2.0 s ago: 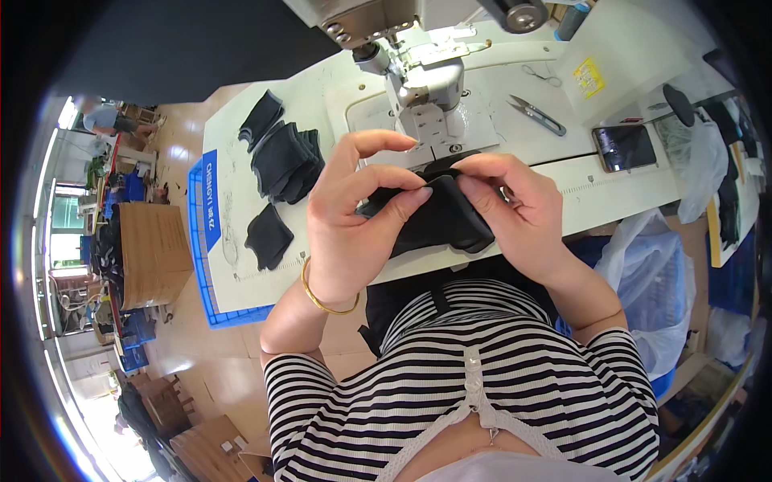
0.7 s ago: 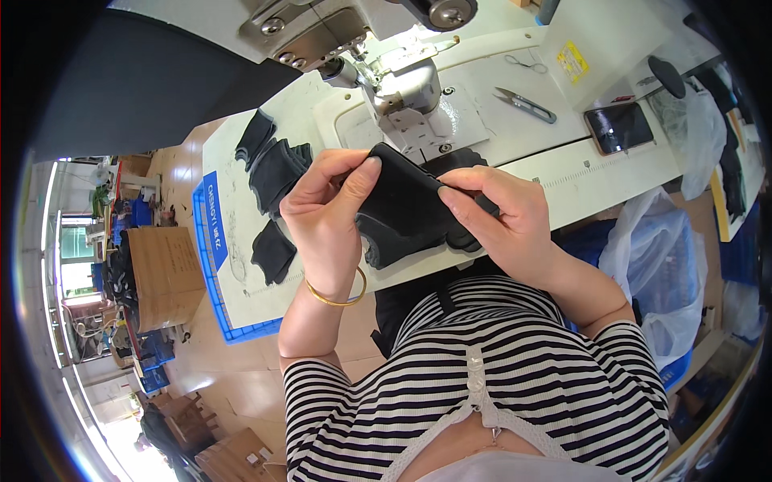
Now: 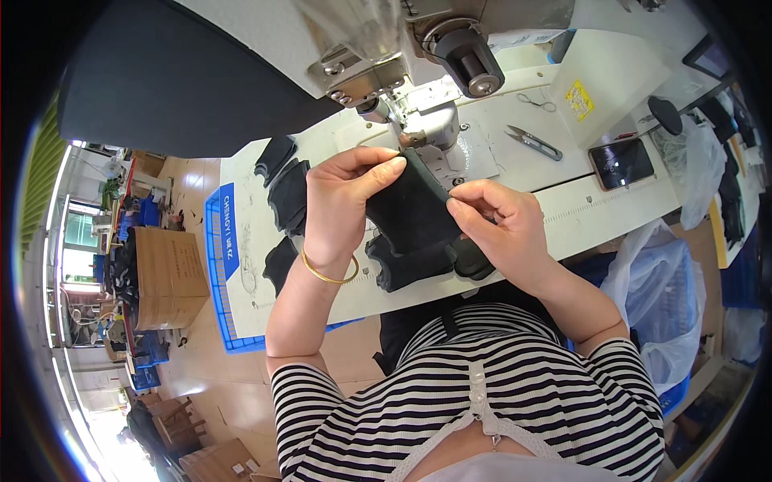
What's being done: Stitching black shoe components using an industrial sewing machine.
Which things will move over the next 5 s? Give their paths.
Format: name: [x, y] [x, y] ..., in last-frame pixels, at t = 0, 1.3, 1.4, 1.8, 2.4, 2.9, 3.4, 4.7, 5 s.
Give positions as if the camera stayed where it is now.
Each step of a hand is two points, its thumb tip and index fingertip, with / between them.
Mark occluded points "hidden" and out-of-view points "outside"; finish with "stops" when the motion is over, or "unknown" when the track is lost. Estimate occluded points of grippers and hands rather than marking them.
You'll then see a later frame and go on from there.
black fabric shoe piece: [410, 205] [401, 178] [397, 176] [398, 177] [385, 160] [400, 146] [398, 137] [399, 136] [391, 137]
left hand: [395, 164]/[395, 154] [389, 130]/[390, 124] [385, 126]/[385, 120] [386, 127]/[383, 119] [366, 110]/[371, 90] [372, 128]/[350, 107] [403, 165]/[409, 143] [412, 184]/[419, 161] [402, 177]/[410, 155]
right hand: [454, 208]/[448, 201] [447, 170]/[441, 174] [442, 168]/[436, 173] [445, 182]/[439, 184] [429, 164]/[424, 165] [428, 153]/[421, 151] [436, 160]/[428, 161] [431, 165]/[430, 177] [430, 166]/[428, 178]

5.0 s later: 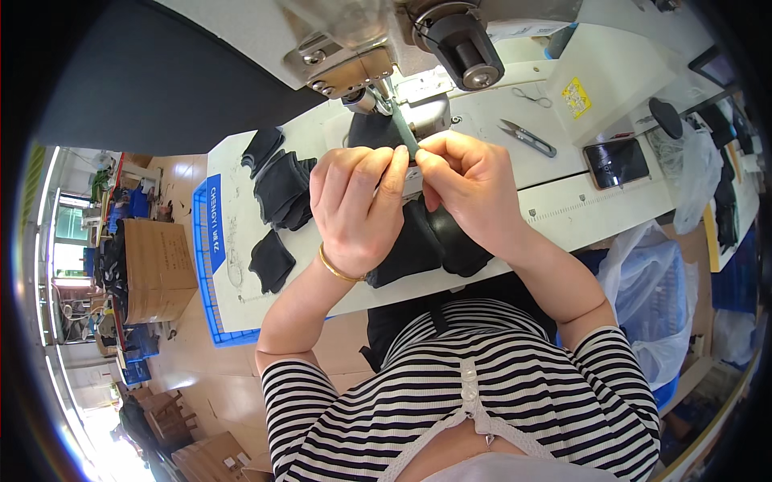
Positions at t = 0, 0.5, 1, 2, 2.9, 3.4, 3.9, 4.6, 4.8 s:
black fabric shoe piece: [379, 130] [378, 129] [376, 118] [379, 118] [314, 117] [272, 185] stops
glossy black leather shoe piece: hidden hidden hidden [450, 236] [450, 236] [433, 232] [438, 229] [446, 238] [443, 222]
left hand: [390, 172]/[399, 150] [382, 169]/[393, 146] [378, 149]/[385, 126] [365, 119]/[375, 116] [301, 137]/[302, 110] [383, 226]/[370, 200] [396, 225]/[400, 211] [412, 220]/[408, 211] [413, 219]/[408, 210]
right hand: [420, 161]/[417, 173] [415, 154]/[410, 168] [419, 143]/[407, 160] [422, 159]/[411, 173] [466, 218]/[483, 181] [469, 208]/[477, 181] [489, 187]/[492, 178] [449, 220]/[444, 204] [445, 220]/[443, 204]

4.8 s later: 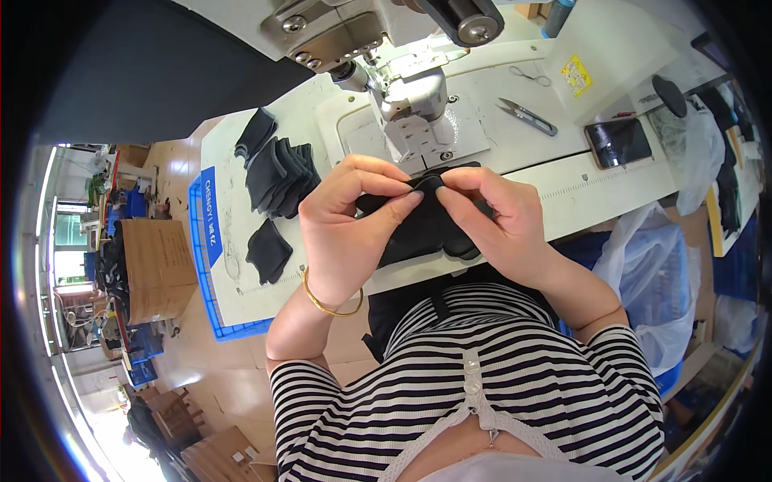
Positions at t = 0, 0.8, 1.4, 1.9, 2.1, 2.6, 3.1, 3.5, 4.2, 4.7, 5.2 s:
black fabric shoe piece: [416, 225] [388, 179] [373, 150] [375, 150] [374, 147] [367, 144] [377, 144] [369, 137] [384, 123] [384, 120] [378, 108]
glossy black leather shoe piece: [442, 193] [401, 197] [373, 200] [377, 199] [377, 196] [375, 191] [386, 191] [380, 179] hidden hidden hidden
left hand: [410, 200]/[405, 191] [379, 136]/[376, 128] [367, 103]/[365, 95] [366, 101]/[361, 93] [365, 102]/[360, 93] [358, 97]/[363, 81] [359, 101]/[362, 84] [354, 94]/[362, 72] [364, 116]/[339, 82] [389, 143]/[381, 115] [390, 148]/[403, 133]
right hand: [444, 201]/[442, 184] [439, 180]/[435, 173] [430, 140]/[420, 146] [429, 142]/[419, 150] [427, 141]/[418, 149] [421, 136]/[411, 141] [431, 156]/[416, 162] [423, 148]/[411, 153] [409, 122]/[397, 128] [422, 131]/[410, 134] [424, 132]/[413, 145]

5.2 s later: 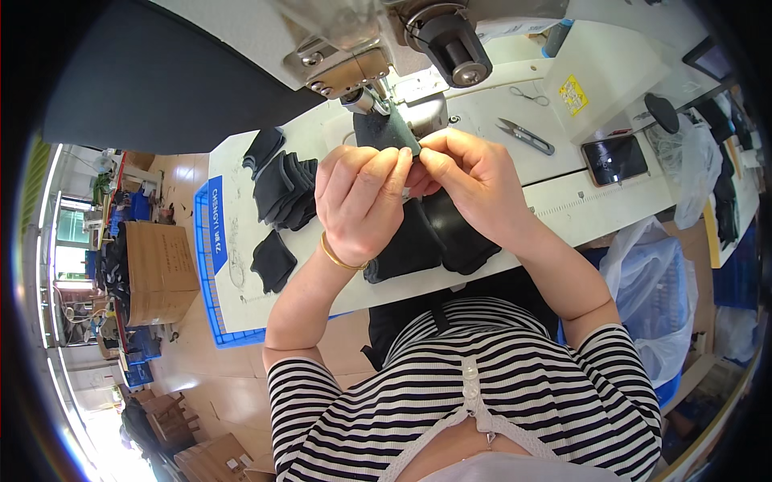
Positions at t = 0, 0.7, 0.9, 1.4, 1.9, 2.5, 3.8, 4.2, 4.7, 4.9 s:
black fabric shoe piece: [384, 130] [379, 132] [380, 126] [380, 120] [380, 125] [377, 122] [310, 256] stops
stack of stitched black shoe pieces: [285, 190] [285, 190] [285, 190] [285, 190] [285, 190] [285, 190] [285, 190] [291, 190] [296, 158] [291, 159]
left hand: [393, 167]/[406, 154] [380, 172]/[392, 147] [380, 166]/[390, 143] [368, 134]/[378, 117] [367, 123]/[372, 111] [367, 123]/[368, 113] [310, 266]/[288, 238] [312, 217]/[271, 173] [308, 179]/[269, 144] [372, 208]/[359, 189]
right hand: [425, 154]/[415, 165] [414, 154]/[408, 170] [413, 148]/[407, 165] [416, 146]/[404, 159] [400, 160]/[390, 172] [396, 181]/[388, 192] [418, 233]/[411, 226] [479, 221]/[473, 210] [480, 205]/[496, 176] [469, 214]/[486, 181]

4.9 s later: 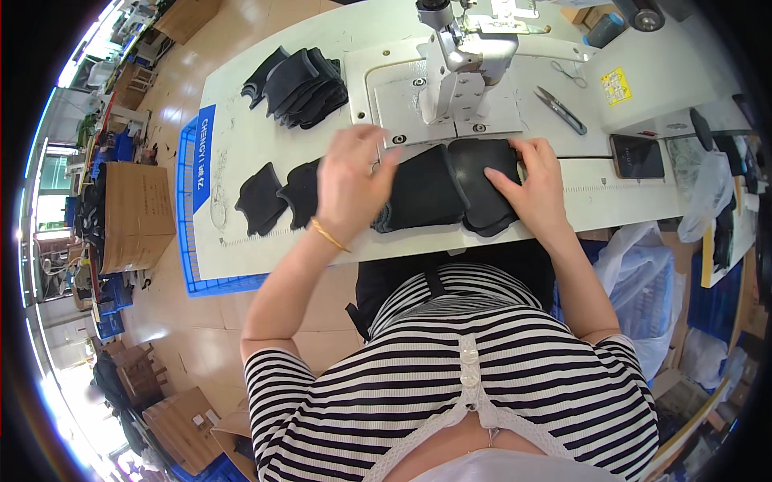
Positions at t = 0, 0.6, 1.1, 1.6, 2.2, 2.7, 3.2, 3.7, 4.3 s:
black fabric shoe piece: [422, 190] [433, 191] [419, 190] [455, 183] [456, 182] [444, 155] [436, 131] [432, 107] [430, 102]
glossy black leather shoe piece: [482, 181] [479, 176] [550, 137] [532, 170] [516, 144] [500, 145] [483, 147] [465, 149] [460, 145]
left hand: [390, 148]/[378, 125] [426, 166]/[427, 159] [398, 155]/[396, 148] [457, 159]/[449, 144] [465, 144]/[460, 130] [439, 116]/[438, 102] [434, 86]/[432, 74] [427, 51]/[431, 42] [422, 48]/[427, 41]
right hand: [491, 174]/[513, 143] [507, 170]/[508, 151] [513, 138]/[522, 125] [497, 156]/[492, 140] [488, 156]/[488, 143] [488, 154]/[485, 139] [484, 133]/[476, 132] [478, 94]/[470, 101] [475, 90]/[468, 98]

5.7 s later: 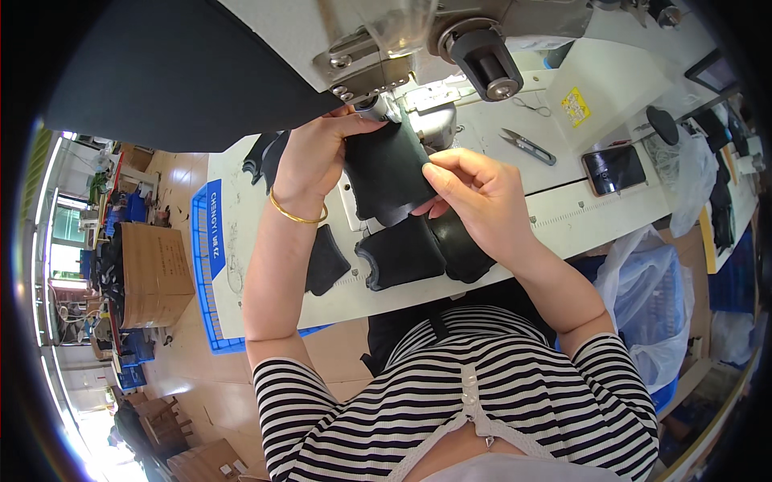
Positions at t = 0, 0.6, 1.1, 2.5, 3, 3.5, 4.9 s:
black fabric shoe piece: [386, 169] [379, 151] [375, 154] [387, 137] [392, 126] [392, 126] [321, 231]
glossy black leather shoe piece: [393, 216] [383, 191] [414, 161] hidden hidden hidden hidden
left hand: [374, 119]/[371, 107] [342, 116]/[347, 101] [398, 173]/[379, 136] [391, 169]/[406, 156] [382, 154]/[390, 126] [383, 134]/[384, 119] [312, 236]/[310, 205]
right hand: [430, 170]/[420, 175] [414, 152]/[405, 154] [428, 168]/[420, 162] [427, 160]/[421, 173] [422, 153]/[411, 164] [418, 163]/[409, 175] [475, 217]/[488, 190]

